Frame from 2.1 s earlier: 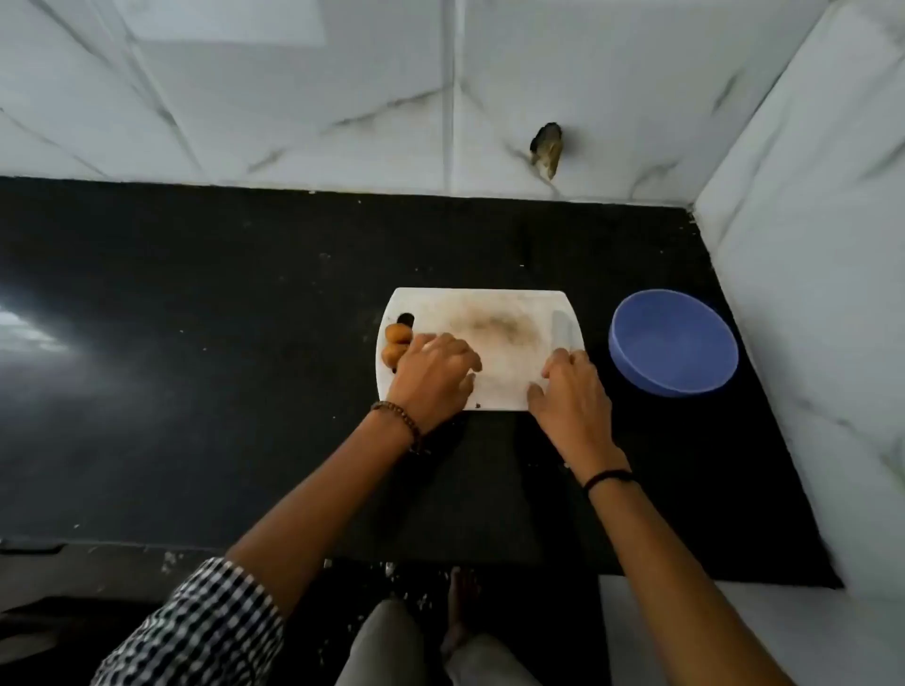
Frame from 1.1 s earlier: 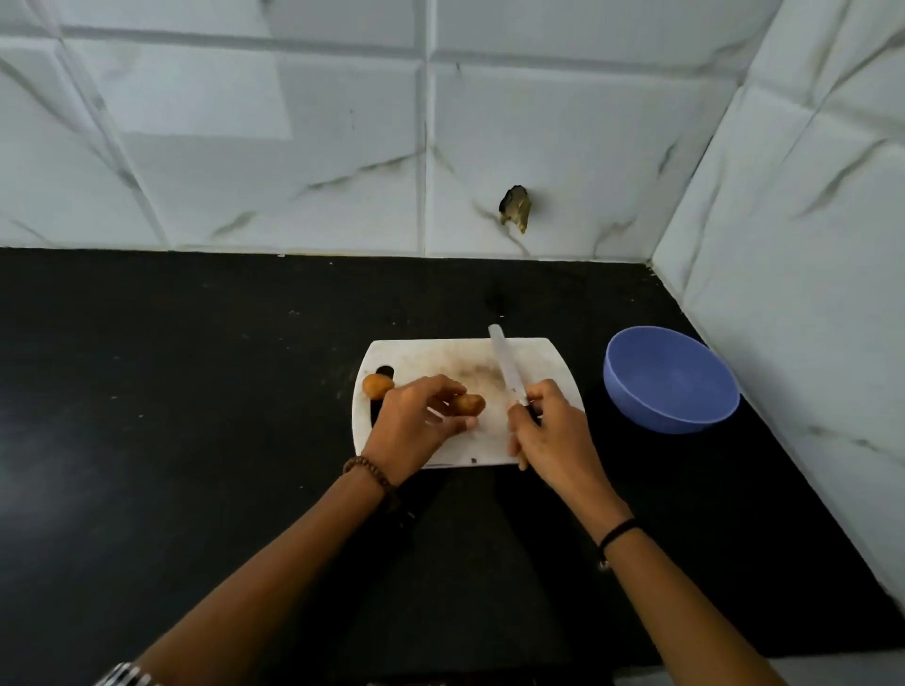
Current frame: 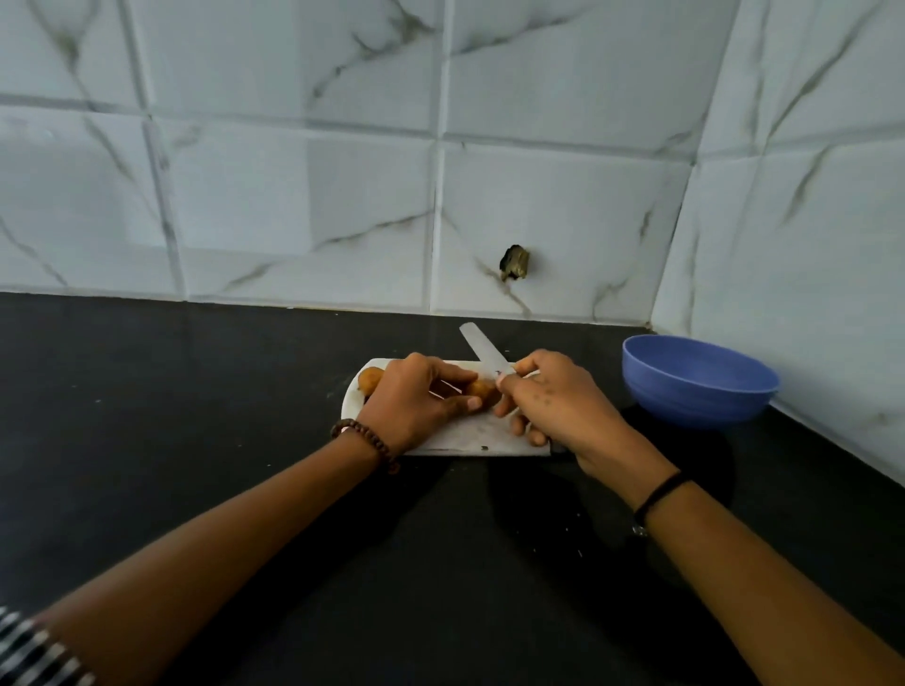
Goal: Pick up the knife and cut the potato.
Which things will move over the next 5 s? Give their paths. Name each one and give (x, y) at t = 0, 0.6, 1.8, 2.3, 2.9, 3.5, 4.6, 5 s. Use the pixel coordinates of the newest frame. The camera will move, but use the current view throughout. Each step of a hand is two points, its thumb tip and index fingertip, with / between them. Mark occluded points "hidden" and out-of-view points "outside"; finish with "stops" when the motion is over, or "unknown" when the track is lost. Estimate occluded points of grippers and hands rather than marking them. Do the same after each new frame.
kitchen knife with black handle: (501, 368) (510, 384) (494, 392) (534, 435) (543, 339) (515, 341) (478, 335) (498, 357)
small brown potato: (479, 390) (482, 391) (481, 395) (483, 393) (480, 391) (475, 380) (492, 399) (498, 406)
left hand: (482, 402)/(484, 381) (486, 396)/(494, 386) (481, 397)/(482, 382) (480, 396)/(476, 380) (474, 395)/(471, 372) (473, 376)/(474, 369) (481, 386)/(466, 398) (505, 401)/(489, 395)
right hand: (504, 374)/(498, 383) (515, 388)/(510, 410) (499, 404)/(512, 411) (534, 442)/(546, 451) (537, 387)/(543, 369) (487, 371)/(503, 369) (462, 351)/(477, 358) (494, 374)/(500, 384)

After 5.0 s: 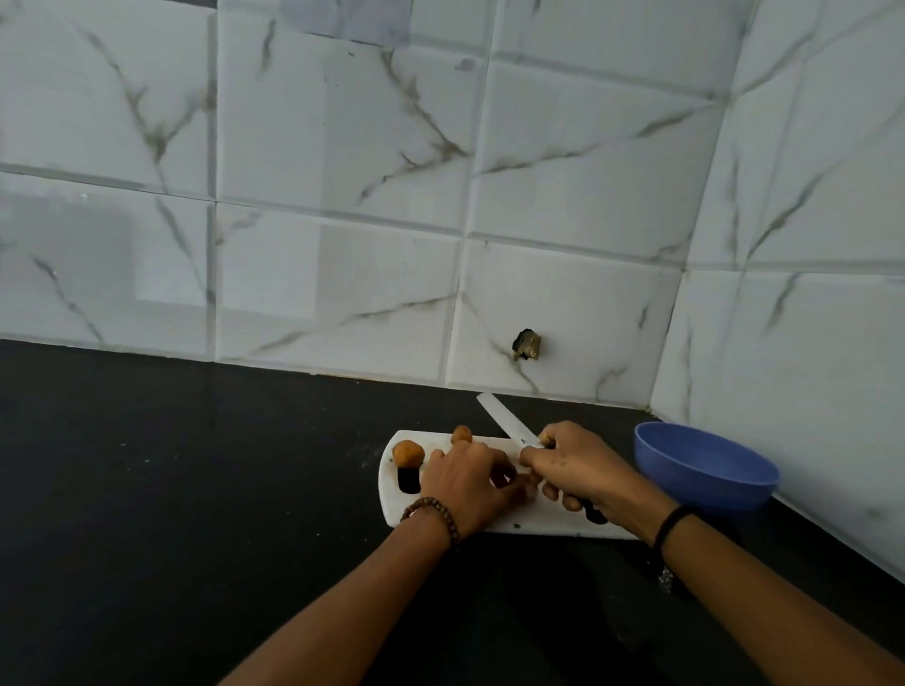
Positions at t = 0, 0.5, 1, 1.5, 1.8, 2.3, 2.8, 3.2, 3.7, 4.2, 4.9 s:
kitchen knife with black handle: (525, 437) (549, 456) (554, 477) (537, 472) (535, 483) (581, 529) (575, 461) (526, 454) (519, 417) (480, 416) (554, 438)
left hand: (532, 480)/(514, 472) (539, 482)/(524, 473) (538, 485)/(533, 471) (530, 484)/(527, 472) (529, 485)/(523, 476) (530, 485)/(522, 467) (519, 494)/(502, 474) (521, 490)/(503, 477) (533, 472)/(532, 459) (535, 477)/(527, 468) (538, 489)/(532, 479)
right hand: (523, 454)/(528, 462) (556, 464)/(552, 464) (558, 485)/(553, 457) (544, 491)/(549, 488) (545, 504)/(554, 511) (593, 548)/(604, 563) (573, 484)/(590, 501) (536, 473)/(546, 486) (521, 429)/(536, 449) (478, 425)/(500, 435) (556, 443)/(567, 468)

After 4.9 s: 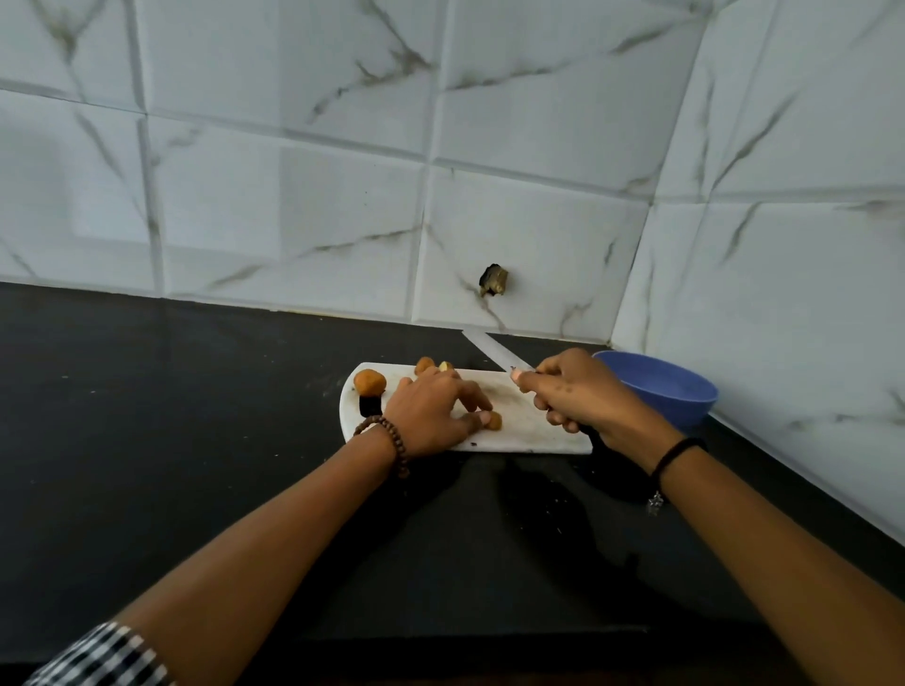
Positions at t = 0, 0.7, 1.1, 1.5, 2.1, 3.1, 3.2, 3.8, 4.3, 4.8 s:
kitchen knife with black handle: (512, 364) (515, 413) (510, 412) (497, 404) (530, 450) (527, 384) (522, 383) (506, 379) (511, 375) (516, 411)
right hand: (513, 368)/(523, 392) (517, 419)/(515, 386) (514, 431)/(515, 419) (503, 420)/(496, 398) (538, 472)/(552, 469) (525, 420)/(531, 411) (520, 419)/(525, 406) (508, 423)/(507, 401) (509, 413)/(513, 400) (523, 416)/(511, 398)

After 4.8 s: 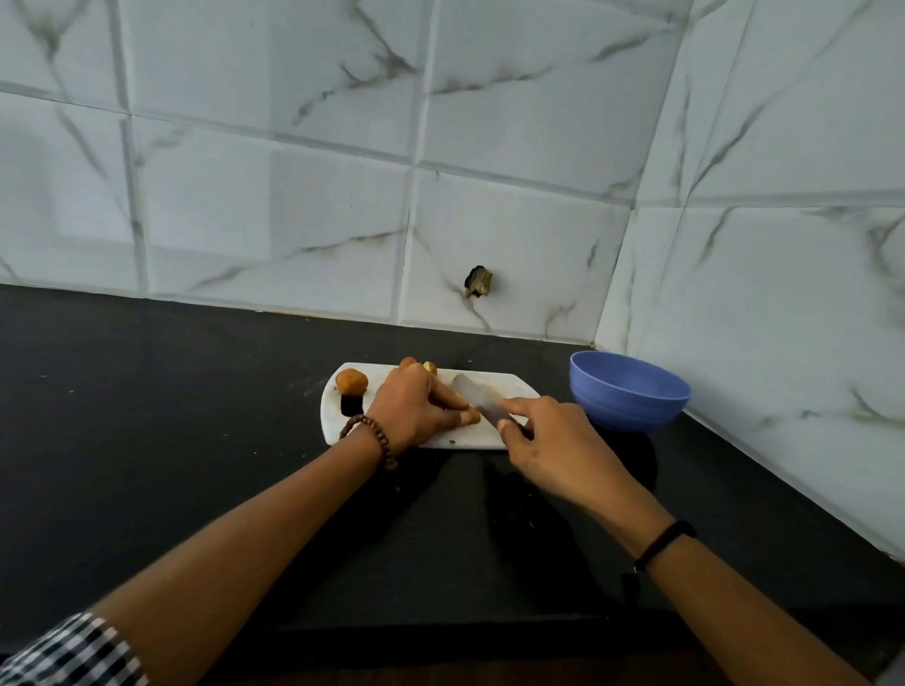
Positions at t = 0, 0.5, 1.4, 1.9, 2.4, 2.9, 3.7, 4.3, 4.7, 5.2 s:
kitchen knife with black handle: (493, 409) (485, 407) (510, 416) (485, 414) (479, 408) (482, 410) (501, 442) (530, 399) (492, 361) (502, 373)
small brown potato: (472, 414) (472, 415) (471, 415) (468, 417) (469, 417) (470, 417) (465, 416) (468, 414) (468, 414) (502, 405)
left hand: (477, 413)/(471, 401) (475, 408)/(470, 402) (474, 415)/(465, 408) (468, 411)/(461, 405) (472, 410)/(463, 405) (470, 409)/(463, 403) (468, 407)/(463, 402) (443, 400)/(450, 391) (450, 394)/(465, 387) (434, 373)/(450, 369)
right hand: (499, 414)/(489, 396) (491, 414)/(491, 427) (516, 419)/(504, 398) (491, 419)/(482, 422) (484, 414)/(480, 410) (489, 419)/(487, 425) (512, 458)/(505, 439) (518, 441)/(533, 428) (488, 399)/(494, 387) (491, 402)/(509, 388)

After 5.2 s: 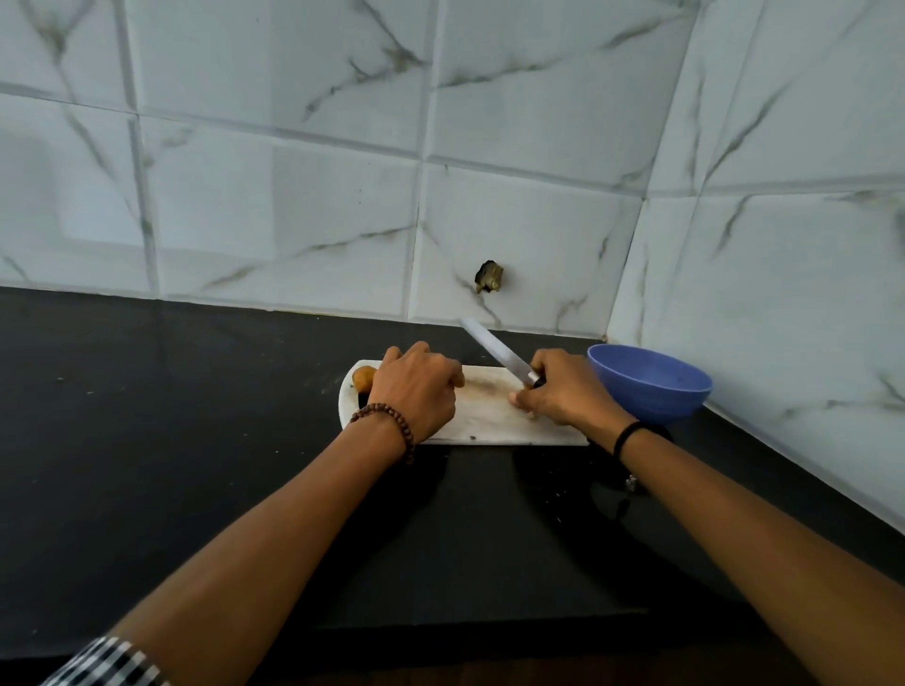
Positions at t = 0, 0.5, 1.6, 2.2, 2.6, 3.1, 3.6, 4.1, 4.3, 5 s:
kitchen knife with black handle: (519, 368) (536, 371) (462, 349) (512, 374) (511, 396) (513, 400) (492, 394) (539, 440) (564, 435) (492, 382)
small brown potato: (520, 400) (530, 401) (455, 372) (487, 407) (493, 408) (495, 410) (491, 407) (490, 406) (496, 409) (482, 401)
left hand: (452, 369)/(467, 365) (423, 364)/(441, 359) (420, 352)/(434, 352) (487, 407)/(486, 387) (491, 397)/(489, 386) (489, 396)/(488, 394) (492, 396)/(488, 399) (491, 398)/(488, 392) (491, 398)/(494, 381) (484, 402)/(476, 386)
right hand: (509, 397)/(527, 383) (519, 407)/(538, 395) (455, 379)/(466, 380) (522, 391)/(515, 403) (514, 405)/(510, 375) (514, 409)/(511, 397) (501, 416)/(504, 411) (556, 456)/(547, 439) (577, 439)/(559, 420) (488, 405)/(507, 412)

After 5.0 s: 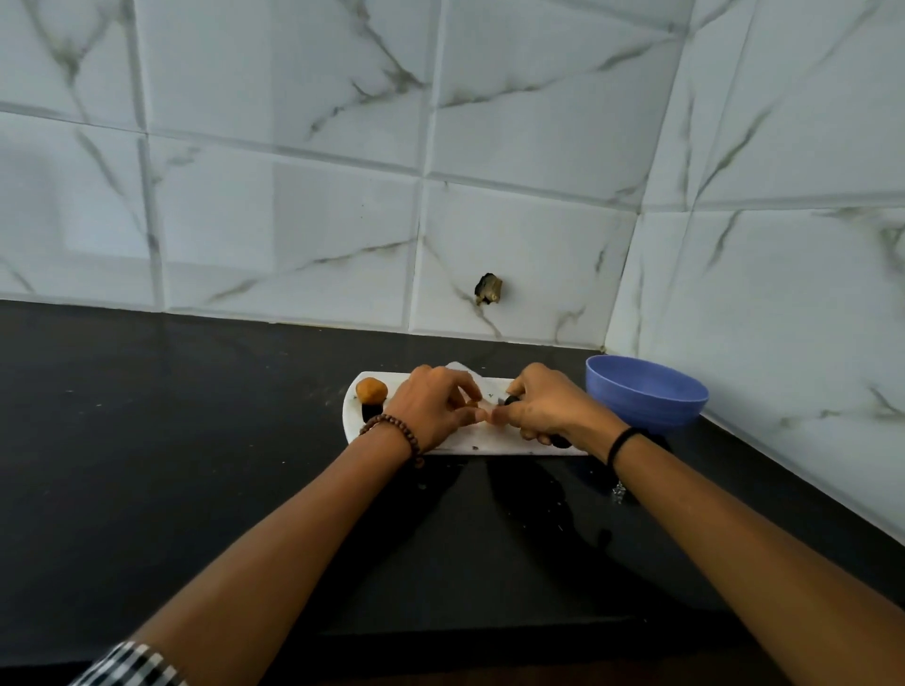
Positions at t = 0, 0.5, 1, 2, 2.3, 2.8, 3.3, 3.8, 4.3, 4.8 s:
kitchen knife with black handle: (493, 393) (453, 371) (508, 381) (506, 421) (496, 419) (537, 445) (508, 426) (499, 428) (527, 458) (511, 441)
small brown potato: (484, 412) (473, 416) (463, 421) (483, 422) (482, 423) (483, 422) (482, 423) stops
left hand: (485, 413)/(478, 397) (486, 412)/(469, 406) (464, 396)/(450, 410) (485, 420)/(475, 419) (481, 419)/(474, 416) (482, 418)/(470, 418) (481, 419)/(468, 417) (477, 417)/(470, 417) (479, 418)/(469, 418) (452, 401)/(455, 406)
right hand: (489, 416)/(508, 422) (461, 390)/(475, 386) (503, 383)/(518, 405) (506, 423)/(507, 402) (499, 427)/(505, 420) (543, 449)/(536, 423) (510, 428)/(509, 415) (503, 435)/(514, 432) (540, 473)/(538, 460) (514, 452)/(515, 440)

